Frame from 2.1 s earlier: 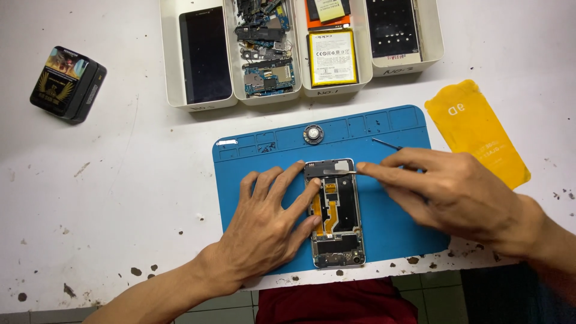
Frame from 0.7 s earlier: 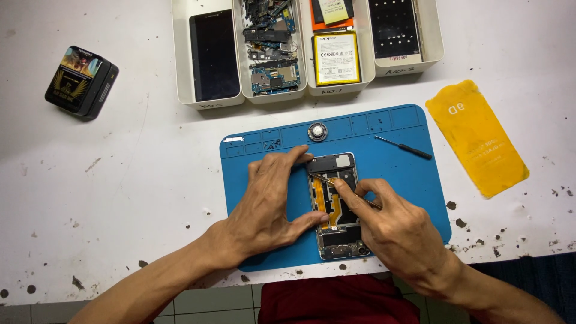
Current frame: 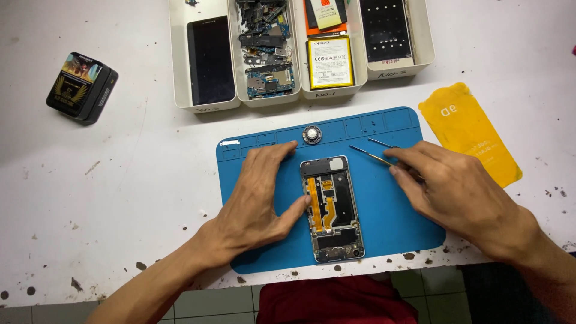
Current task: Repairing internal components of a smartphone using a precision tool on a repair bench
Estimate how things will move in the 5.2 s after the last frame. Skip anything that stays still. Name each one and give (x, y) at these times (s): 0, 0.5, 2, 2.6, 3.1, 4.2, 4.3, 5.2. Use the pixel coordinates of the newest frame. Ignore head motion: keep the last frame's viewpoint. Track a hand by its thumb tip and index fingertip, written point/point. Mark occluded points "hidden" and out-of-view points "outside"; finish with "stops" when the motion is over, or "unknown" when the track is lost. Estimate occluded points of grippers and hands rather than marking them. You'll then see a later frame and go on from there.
opened smartphone: (332, 210) (331, 210) (316, 201) (300, 183) stops
metal pry tool: (405, 169) (401, 162) (399, 171) (400, 184) (400, 186) (430, 177) (428, 177) (418, 176)
small black-handled screwdriver: (394, 148) (394, 148) (394, 148) (388, 157) stops
left hand: (307, 198)/(295, 146) (310, 186)/(297, 159) (337, 219)/(316, 148) (301, 210)/(326, 165) (325, 211)/(324, 164) (321, 209)/(334, 185) stops
right hand: (392, 176)/(385, 151) (351, 185)/(343, 142) (360, 191)/(360, 166) (392, 176)/(382, 172) (379, 182)/(379, 178) (388, 202)/(378, 185) (389, 201)/(377, 184) (383, 196)/(376, 183)

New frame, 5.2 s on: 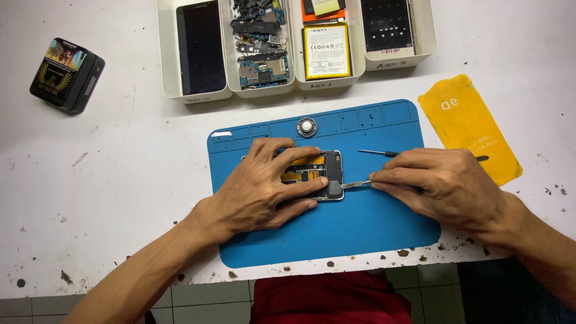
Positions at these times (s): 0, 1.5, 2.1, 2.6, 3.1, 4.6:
metal pry tool: (416, 173) (410, 173) (410, 169) (413, 118) (408, 137) (422, 170)
small black-handled screwdriver: (389, 154) (389, 154) (376, 157) stops
left hand: (316, 205)/(329, 180) (315, 205)/(327, 180) (317, 205)/(326, 182) (318, 206)/(325, 184) (317, 205)/(327, 188) (317, 202)/(326, 197)
right hand: (379, 192)/(373, 178) (373, 187)/(369, 178) (379, 179)/(369, 165) (409, 120)/(406, 112) (409, 139)/(390, 126) (374, 193)/(367, 177)

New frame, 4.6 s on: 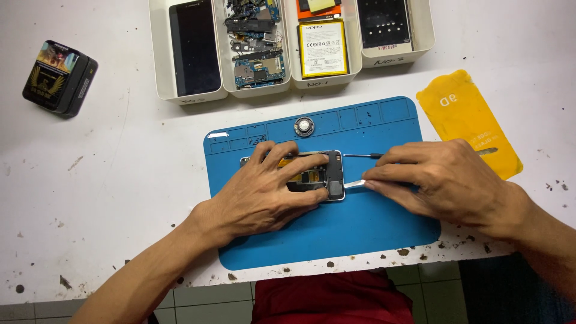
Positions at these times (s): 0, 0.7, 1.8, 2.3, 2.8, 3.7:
metal pry tool: (420, 168) (417, 171) (419, 199) (412, 210) (412, 213) (408, 214)
right hand: (373, 192)/(366, 176) (364, 195)/(363, 183) (364, 207)/(359, 194) (365, 206)/(356, 196) (370, 207)/(358, 196) (369, 201)/(356, 191)

